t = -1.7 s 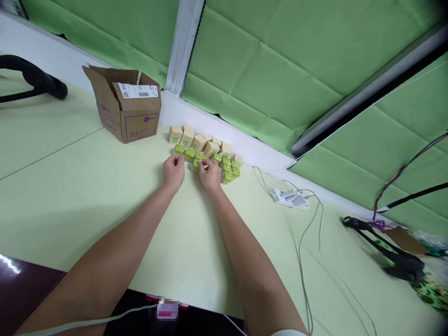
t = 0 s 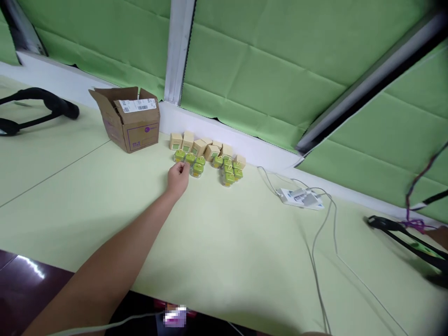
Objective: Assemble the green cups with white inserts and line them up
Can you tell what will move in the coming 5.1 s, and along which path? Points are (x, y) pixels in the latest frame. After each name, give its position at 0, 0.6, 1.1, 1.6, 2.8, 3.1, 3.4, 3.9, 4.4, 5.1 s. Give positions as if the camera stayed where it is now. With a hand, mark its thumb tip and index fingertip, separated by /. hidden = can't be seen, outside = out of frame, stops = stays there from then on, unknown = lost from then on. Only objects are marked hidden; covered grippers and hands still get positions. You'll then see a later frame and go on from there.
green cup lid: (218, 161) (216, 161) (213, 201) (215, 202) (215, 198) (215, 198) (215, 199) (216, 199) (214, 200) (231, 198)
clear plastic cup base: (216, 165) (213, 186) (209, 207) hidden hidden hidden hidden hidden hidden (211, 197)
left hand: (188, 163)/(187, 172) (194, 167)/(190, 176) (215, 194)/(212, 182) (221, 216)/(220, 205) (221, 212)/(217, 199) (221, 212)/(217, 199) (222, 212)/(217, 199) (221, 213)/(217, 200) (221, 214)/(220, 202) (221, 199)/(223, 188)

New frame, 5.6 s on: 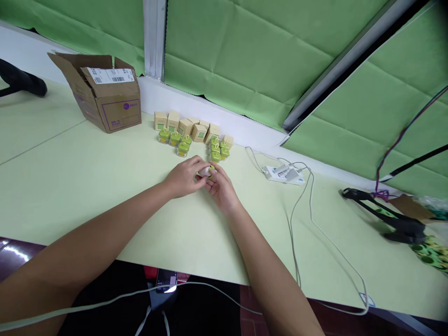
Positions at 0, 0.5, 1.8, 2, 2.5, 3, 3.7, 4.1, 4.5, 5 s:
green cup lid: (212, 171) (212, 172) (216, 170) (215, 170) (218, 170) (227, 170) (227, 171) (224, 170) (222, 171) (209, 170)
left hand: (205, 177)/(212, 167) (206, 176)/(212, 172) (208, 176)/(215, 170) (208, 176)/(213, 171) (210, 178)/(217, 172) (209, 179)/(212, 173) (205, 181)/(208, 178) (202, 180)/(202, 176) (210, 180)/(213, 164) (213, 180)/(215, 163)
right hand: (211, 169)/(210, 163) (207, 171)/(206, 165) (210, 170)/(210, 165) (209, 171)/(208, 166) (212, 170)/(213, 164) (221, 164)/(224, 163) (218, 167)/(224, 163) (216, 168)/(221, 164) (215, 167)/(218, 165) (216, 168)/(213, 171)

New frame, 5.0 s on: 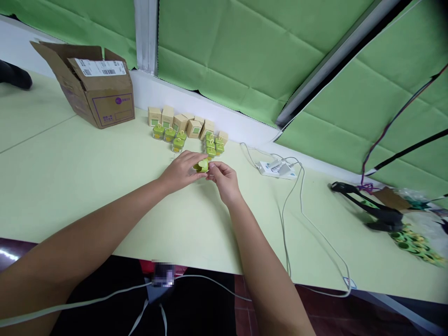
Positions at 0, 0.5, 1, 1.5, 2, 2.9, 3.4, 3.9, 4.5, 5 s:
green cup lid: (204, 165) (203, 166) (207, 164) (206, 164) (220, 170) (223, 169) (220, 169) stops
small yellow ring pin: hidden hidden hidden hidden (201, 162) (197, 168) (202, 172) (202, 173) (200, 169) (198, 166)
left hand: (207, 175)/(209, 158) (209, 176)/(211, 159) (202, 166)/(206, 161) (202, 168)/(207, 164) (202, 166)/(199, 166) (203, 172)/(201, 170) (206, 177)/(204, 174) (206, 177)/(203, 174) (203, 173)/(201, 170) (203, 170)/(200, 168)
right hand: (210, 163)/(208, 166) (209, 165)/(208, 166) (212, 162)/(213, 164) (204, 164)/(203, 163) (224, 160)/(219, 162) (220, 165)/(222, 164) (218, 165)/(219, 163) (217, 165)/(217, 163) stops

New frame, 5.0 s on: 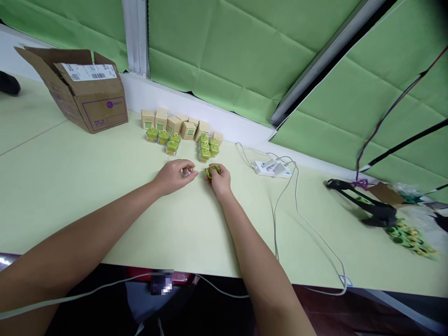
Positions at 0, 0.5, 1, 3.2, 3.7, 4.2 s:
green cup lid: (213, 171) (205, 177) hidden (206, 179) stops
small yellow ring pin: (192, 170) (194, 177) (195, 174) (216, 167) (216, 167) (220, 173)
right hand: (210, 168)/(209, 166) (207, 176)/(202, 176) (197, 173)/(197, 177) (214, 165)/(215, 169) (213, 166)/(213, 169) (214, 168)/(216, 174)

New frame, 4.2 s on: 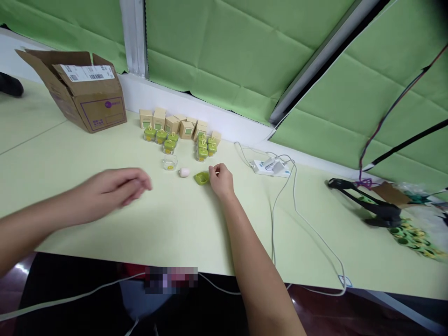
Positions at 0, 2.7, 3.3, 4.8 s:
green cup lid: (202, 177) (191, 180) (186, 176) (47, 199)
small yellow ring pin: (217, 172) (210, 334) (198, 169) (197, 169)
left hand: (141, 181)/(146, 189) (191, 167)/(190, 180) (186, 161)/(188, 174) (130, 171)/(122, 187)
right hand: (211, 166)/(213, 172) (214, 307)/(217, 319) (198, 166)/(199, 168) (197, 167)/(197, 169)

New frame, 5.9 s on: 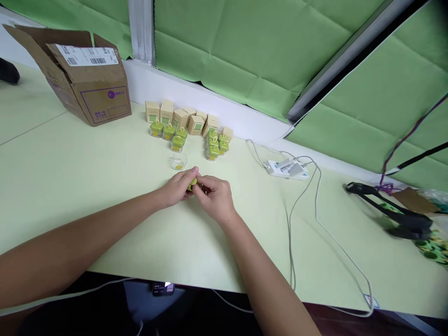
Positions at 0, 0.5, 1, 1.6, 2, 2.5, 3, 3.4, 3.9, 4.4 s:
green cup lid: (193, 184) (191, 180) (194, 184) (193, 181) (194, 183) (195, 181) (205, 176) (205, 177) (205, 176) (192, 160)
left hand: (201, 166)/(197, 185) (200, 163)/(198, 181) (205, 168)/(200, 184) (196, 166)/(197, 178) (199, 167)/(200, 173) (200, 166)/(196, 176) (204, 175)/(200, 176) (203, 177)/(198, 177) (206, 173)/(203, 177) (191, 161)/(189, 166)
right hand: (196, 186)/(194, 195) (194, 184)/(190, 194) (197, 186)/(191, 188) (194, 184)/(192, 173) (192, 182)/(194, 178) (193, 181)/(196, 178) (202, 175)/(204, 170) (201, 175)/(200, 172) (204, 173)/(201, 167) (195, 182)/(195, 168)

